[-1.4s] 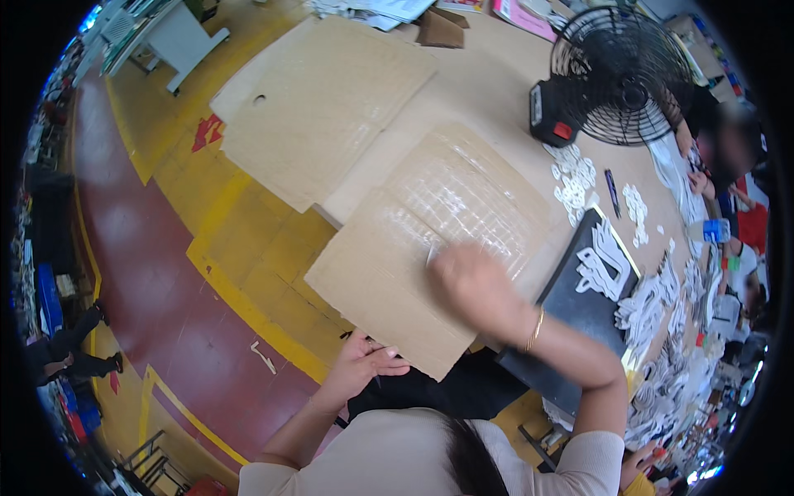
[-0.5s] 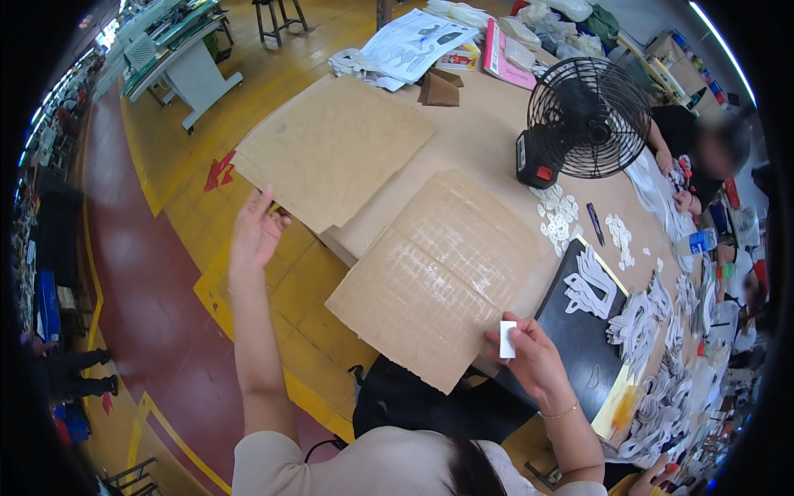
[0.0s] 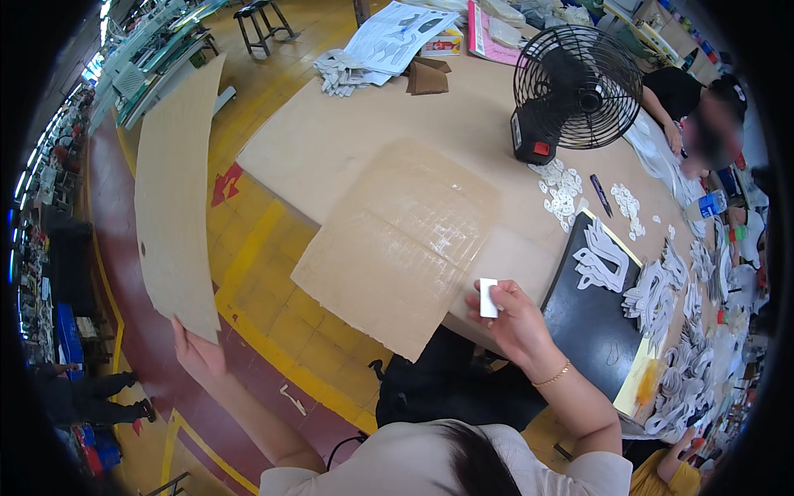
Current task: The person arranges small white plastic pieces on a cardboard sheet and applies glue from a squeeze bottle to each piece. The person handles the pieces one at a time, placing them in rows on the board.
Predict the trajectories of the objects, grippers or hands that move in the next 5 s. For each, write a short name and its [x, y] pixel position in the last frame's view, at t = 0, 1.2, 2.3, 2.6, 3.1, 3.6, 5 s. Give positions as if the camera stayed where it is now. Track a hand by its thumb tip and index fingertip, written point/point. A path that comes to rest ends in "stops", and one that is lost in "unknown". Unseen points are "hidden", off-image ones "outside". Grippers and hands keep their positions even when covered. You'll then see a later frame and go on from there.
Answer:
plain cardboard sheet with grid glue marks: [399, 246] [330, 179] stops
cardboard sheet with round hole: [176, 205] [440, 277] [450, 283] [452, 279] [453, 279] [448, 285] [446, 284]
small white rectangular scraper: [488, 298] [532, 231] [498, 215] [396, 325] hidden hidden [500, 179]
left hand: [173, 323]/[176, 298] [395, 355]/[382, 321] [412, 369]/[392, 332] [410, 367]/[391, 333] [410, 367]/[391, 330] [411, 373]/[391, 336] [400, 367]/[381, 328]
right hand: [495, 284]/[492, 288] [535, 229]/[536, 223] [510, 225]/[508, 215] [415, 335]/[412, 326] [418, 288]/[417, 282] [418, 246]/[415, 241] [506, 180]/[504, 174]

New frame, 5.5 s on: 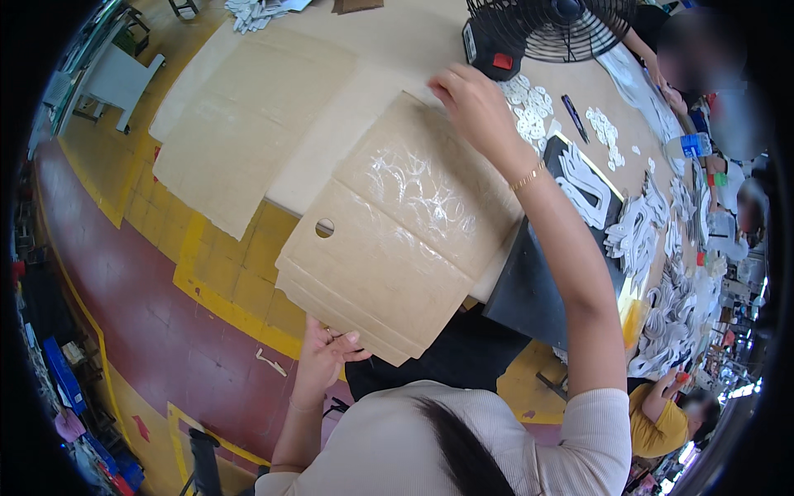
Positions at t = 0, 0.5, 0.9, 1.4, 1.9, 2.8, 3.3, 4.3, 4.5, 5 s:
cardboard sheet with round hole: [399, 229] [385, 217] [387, 217] [398, 210] [398, 207] [388, 194] [409, 198] stops
small white rectangular scraper: [440, 141] [427, 190] [416, 230] [405, 280] [394, 327] [384, 326] [349, 253] [406, 254] [402, 234] [358, 252]
left hand: [353, 333]/[331, 293] [348, 325]/[324, 289] [349, 325]/[328, 289] [359, 312]/[334, 275] [360, 310]/[337, 272] [324, 292]/[322, 264] [340, 288]/[336, 261] [332, 292]/[327, 271] [330, 292]/[326, 270] [336, 292]/[332, 270]
right hand: [436, 89]/[435, 83] [423, 229]/[414, 222] [439, 236]/[427, 226] [424, 304]/[418, 286] [417, 338]/[403, 329] [417, 334]/[408, 323] [380, 258]/[374, 246] [426, 260]/[422, 248] [420, 249]/[416, 238] [379, 281]/[369, 265]

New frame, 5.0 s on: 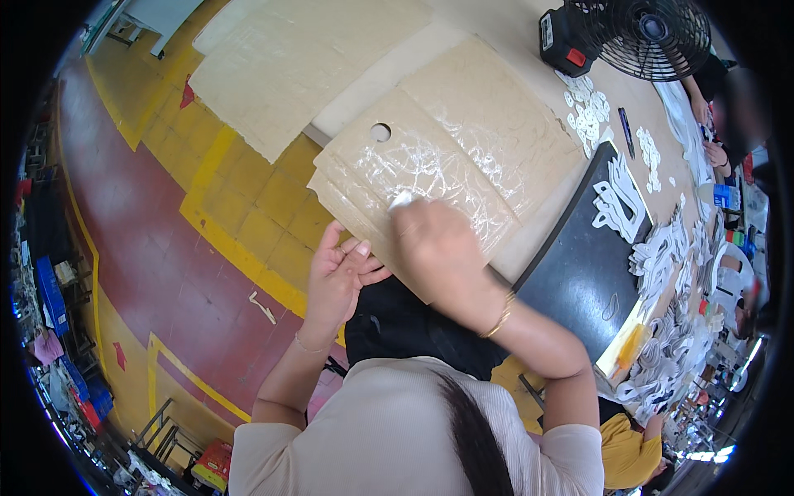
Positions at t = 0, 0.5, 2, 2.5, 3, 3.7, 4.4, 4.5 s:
plain cardboard sheet with grid glue marks: [304, 64] [304, 64] [304, 64] [302, 44] [305, 56] [284, 57] stops
cardboard sheet with round hole: [447, 166] [440, 165] [406, 147] [430, 139] stops
small white rectangular scraper: [402, 200] [350, 178] [454, 7] outside stops
left hand: [363, 240]/[363, 216] [355, 244]/[350, 222] [270, 215]/[306, 202] [325, 65]/[300, 36] [327, 13]/[305, 6] outside [211, 186]/[248, 179] [219, 192]/[255, 185]
right hand: [413, 237]/[406, 218] [360, 214]/[360, 199] [459, 7]/[456, 4] [475, 70]/[477, 47] [537, 179]/[537, 147] [595, 213]/[601, 192] [571, 130]/[574, 120] [573, 129]/[576, 119]

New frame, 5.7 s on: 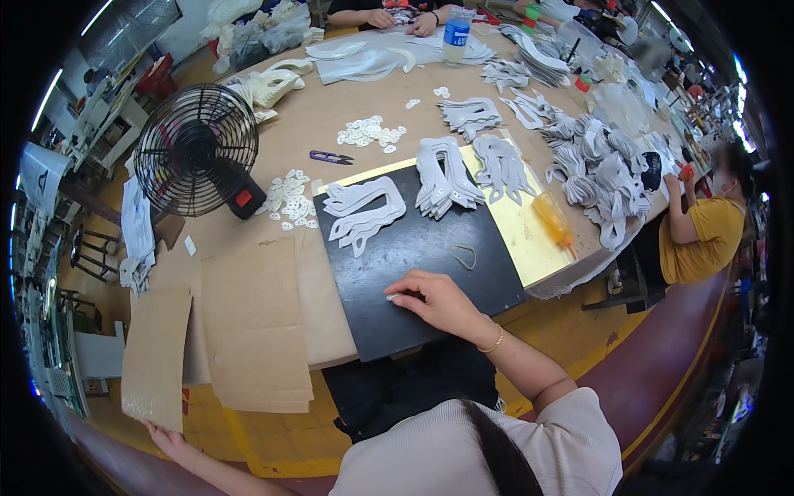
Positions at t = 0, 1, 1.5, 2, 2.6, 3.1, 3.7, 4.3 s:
plain cardboard sheet with grid glue marks: [158, 355] [410, 328] [421, 321] [423, 315] [417, 312] stops
handful of small white plastic pieces: hidden hidden hidden hidden hidden hidden [294, 204] [275, 222]
small white plastic piece: [391, 298] [459, 263] [331, 297] [333, 289] stops
left hand: [146, 420]/[149, 412] [313, 364]/[334, 351] [343, 355]/[348, 338] [352, 348]/[350, 330] [350, 350]/[356, 336] [350, 352]/[343, 335] [274, 297]/[279, 281] [263, 209]/[276, 203]
right hand: [399, 300]/[392, 291] [460, 265]/[462, 259] [337, 296]/[345, 287] [338, 280]/[339, 269] [300, 205]/[299, 199] [298, 215]/[290, 206] [298, 209]/[296, 199] [285, 203]/[277, 176]

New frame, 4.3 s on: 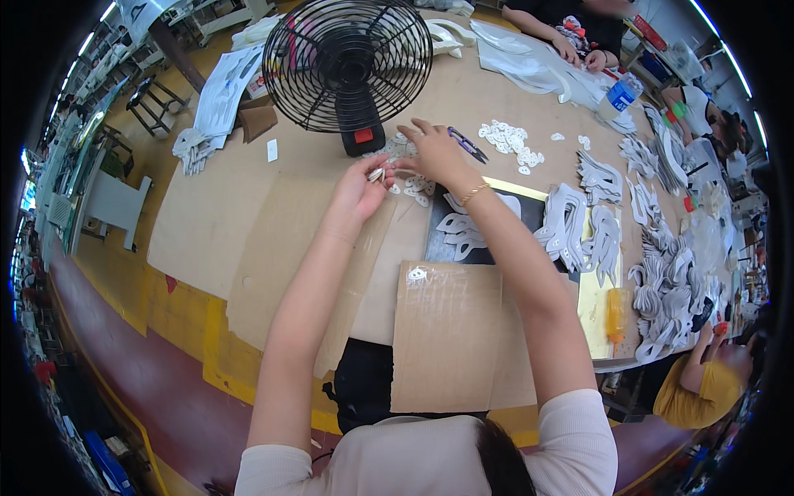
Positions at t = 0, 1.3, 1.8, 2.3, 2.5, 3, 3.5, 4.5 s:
handful of small white plastic pieces: [376, 175] [401, 216] [372, 295] [385, 313] [389, 316] [408, 331] [408, 326] [424, 335]
small white plastic piece: hidden [388, 190] [437, 273] stops
small white plastic piece: hidden hidden hidden hidden hidden [397, 310] [455, 273] [458, 274]
left hand: [372, 156]/[386, 157] [388, 190]/[405, 180] [354, 267]/[379, 258] [364, 286]/[395, 276] [368, 287]/[401, 276] [389, 289]/[423, 286] [391, 296]/[423, 290] [416, 307]/[445, 301]
right hand: [397, 162]/[400, 131] [400, 191]/[394, 180] [442, 274]/[451, 269] [442, 272]/[450, 272] [442, 270]/[448, 266] [401, 320]/[407, 302] [473, 284]/[470, 276] [475, 292]/[474, 283]

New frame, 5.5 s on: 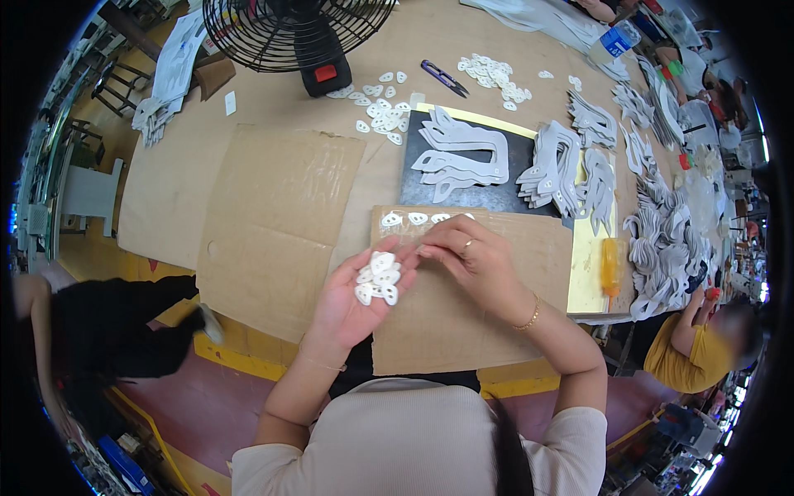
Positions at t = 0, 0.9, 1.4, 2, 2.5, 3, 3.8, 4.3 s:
handful of small white plastic pieces: [378, 278] [371, 293] [362, 285] [367, 289] [345, 303] [362, 303] [412, 305] [410, 296]
small white plastic piece: hidden hidden hidden [355, 246] [351, 236] [468, 231] stops
small white plastic piece: hidden hidden hidden hidden hidden hidden [462, 262] [485, 227]
left hand: [364, 252]/[394, 237] [368, 259]/[392, 265] [362, 258]/[384, 249] [366, 262]/[387, 255] [343, 282]/[365, 272] [363, 283]/[377, 275] [419, 284]/[422, 290] [421, 287]/[423, 278]
right hand: [426, 256]/[427, 247] [394, 274]/[389, 262] [428, 241]/[431, 240] [451, 244]/[455, 238] [358, 233]/[361, 224] [471, 238]/[468, 228] [470, 260]/[470, 249] [479, 243]/[483, 231]

